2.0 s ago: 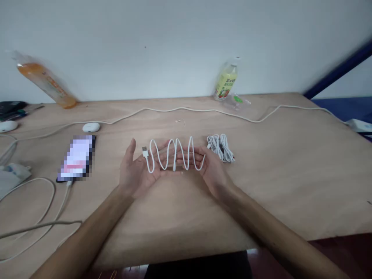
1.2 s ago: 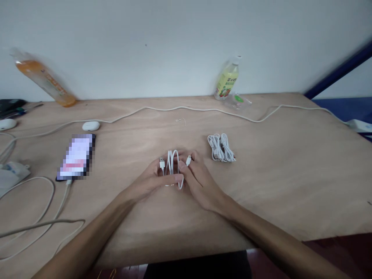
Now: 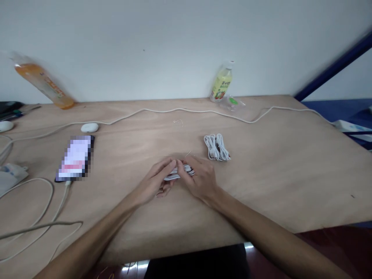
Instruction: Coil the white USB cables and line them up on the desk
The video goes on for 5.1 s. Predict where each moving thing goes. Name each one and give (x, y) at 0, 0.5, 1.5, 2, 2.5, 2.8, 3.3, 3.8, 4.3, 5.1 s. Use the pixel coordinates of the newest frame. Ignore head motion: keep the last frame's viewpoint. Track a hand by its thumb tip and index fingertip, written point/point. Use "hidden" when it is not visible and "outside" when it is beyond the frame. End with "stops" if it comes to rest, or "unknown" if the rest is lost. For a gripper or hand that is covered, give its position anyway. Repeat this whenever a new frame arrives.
white USB cable: (178, 171) (180, 173) (178, 176) (175, 175) (179, 168) (182, 169) (187, 172) (186, 172) (185, 174) (184, 168)
left hand: (179, 160)/(180, 170) (176, 164)/(174, 175) (178, 169)/(174, 181) (172, 164)/(170, 184) (179, 171)/(179, 171) (185, 163)/(187, 175) (185, 171)/(187, 175) (183, 170)/(181, 180) (183, 173)/(184, 183) (183, 169)/(179, 179)
right hand: (177, 161)/(175, 166) (177, 163)/(181, 176) (174, 161)/(181, 182) (175, 168)/(179, 180) (176, 160)/(188, 173) (187, 159)/(188, 173) (189, 159)/(189, 176) (187, 160)/(189, 178) (188, 160)/(187, 178) (193, 157)/(185, 165)

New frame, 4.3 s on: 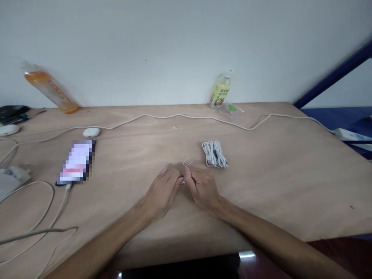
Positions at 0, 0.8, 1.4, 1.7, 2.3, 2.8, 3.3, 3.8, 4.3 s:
white USB cable: (183, 181) (183, 174) (172, 156) (173, 157) (173, 156) (179, 163) stops
white twist tie: (188, 163) (188, 163) (186, 163) (186, 162) (174, 174) (175, 173) (175, 170) (177, 171) hidden
left hand: (181, 180)/(182, 190) (181, 176)/(178, 186) (166, 161)/(165, 171) (167, 162)/(166, 172) (168, 160)/(166, 174) (177, 164)/(174, 180) (178, 165)/(177, 180) (176, 167)/(175, 182) (175, 164)/(171, 183)
right hand: (187, 167)/(185, 185) (191, 164)/(184, 171) (186, 165)/(185, 167) (188, 164)/(186, 166) (180, 172)/(177, 177) (180, 172)/(178, 177) (182, 170)/(178, 174) (180, 171)/(178, 174) (183, 172)/(183, 174)

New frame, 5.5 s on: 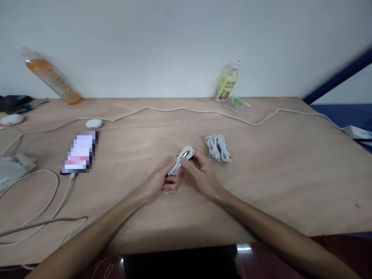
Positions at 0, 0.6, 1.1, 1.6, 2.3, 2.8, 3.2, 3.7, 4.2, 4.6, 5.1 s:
white USB cable: (181, 160) (181, 160) (180, 159) (181, 160) (176, 156) (178, 158) (179, 158) (181, 157) (183, 162) (172, 152) (172, 157)
white twist tie: hidden hidden hidden hidden hidden hidden hidden hidden (179, 155) (199, 144) (184, 159)
left hand: (182, 154)/(177, 176) (181, 154)/(178, 174) (181, 155)/(179, 174) (181, 155)/(179, 171) (179, 152)/(173, 169) (180, 154)/(174, 171) (181, 154)/(176, 171) (180, 155)/(178, 170) (180, 157)/(178, 177) (173, 148)/(172, 165) (179, 153)/(177, 161)
right hand: (179, 158)/(181, 161) (180, 155)/(183, 162) (180, 155)/(181, 161) (179, 158)/(181, 163) (176, 162)/(176, 165) (179, 160)/(179, 167) (178, 160)/(181, 169) (179, 157)/(182, 165) (184, 151)/(187, 157) (197, 143)/(202, 151) (188, 157)/(184, 156)

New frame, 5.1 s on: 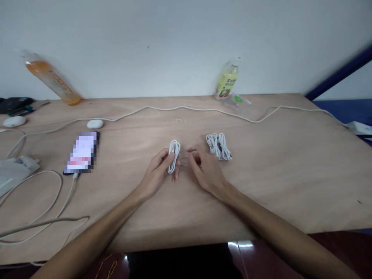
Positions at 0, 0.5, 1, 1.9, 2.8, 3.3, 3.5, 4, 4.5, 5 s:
white USB cable: (173, 157) (176, 160) (178, 162) (175, 163) (174, 165) (175, 165) (177, 166) (178, 164) (185, 158) (186, 159)
left hand: (180, 152)/(178, 160) (183, 157)/(183, 157) (184, 159)/(181, 160) (177, 152)/(182, 154) (187, 162)/(189, 160) (186, 167)/(178, 161) (188, 164)/(182, 163) (186, 160)/(179, 162) (177, 152)/(179, 150) (185, 161)/(181, 159)
right hand: (189, 156)/(185, 155) (180, 156)/(181, 153) (182, 155)/(189, 161) (181, 155)/(182, 162) (177, 162)/(178, 160) unknown

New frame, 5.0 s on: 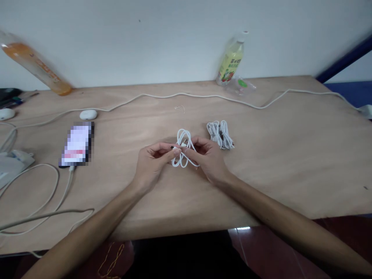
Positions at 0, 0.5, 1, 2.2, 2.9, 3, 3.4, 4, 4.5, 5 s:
white USB cable: (184, 149) (184, 150) (185, 150) (172, 158) (186, 163) (188, 161) (190, 160) (185, 159) stops
left hand: (184, 150)/(179, 149) (186, 151)/(178, 152) (186, 151)/(179, 151) (181, 141)/(187, 152) (186, 153)/(185, 167) (186, 156)/(189, 166) (187, 162)/(186, 170) (184, 157)/(186, 169) (186, 158)/(186, 168) (184, 157)/(188, 165)
right hand: (177, 148)/(181, 150) (176, 149)/(186, 154) (178, 147)/(190, 155) (173, 157)/(173, 158) (183, 151)/(184, 164) (187, 149)/(188, 163) (186, 149)/(188, 162) (185, 146)/(187, 161) (184, 149)/(190, 164) (183, 148)/(189, 165)

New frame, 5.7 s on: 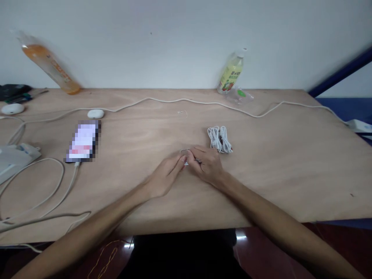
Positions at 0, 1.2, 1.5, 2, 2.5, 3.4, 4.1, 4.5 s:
white USB cable: (187, 162) (190, 159) (190, 159) (169, 135) (172, 135) (182, 143) (181, 145) (182, 146)
left hand: (187, 157)/(183, 172) (189, 162)/(187, 161) (189, 162)/(183, 166) (164, 140)/(165, 150) (170, 140)/(169, 152) (186, 146)/(178, 158) (183, 140)/(173, 161) (183, 141)/(172, 162)
right hand: (187, 151)/(191, 165) (189, 146)/(203, 159) (188, 147)/(200, 161) (185, 155)/(185, 156) (185, 150)/(185, 156) (185, 150)/(183, 155) (182, 152)/(181, 149) (181, 154)/(178, 156)

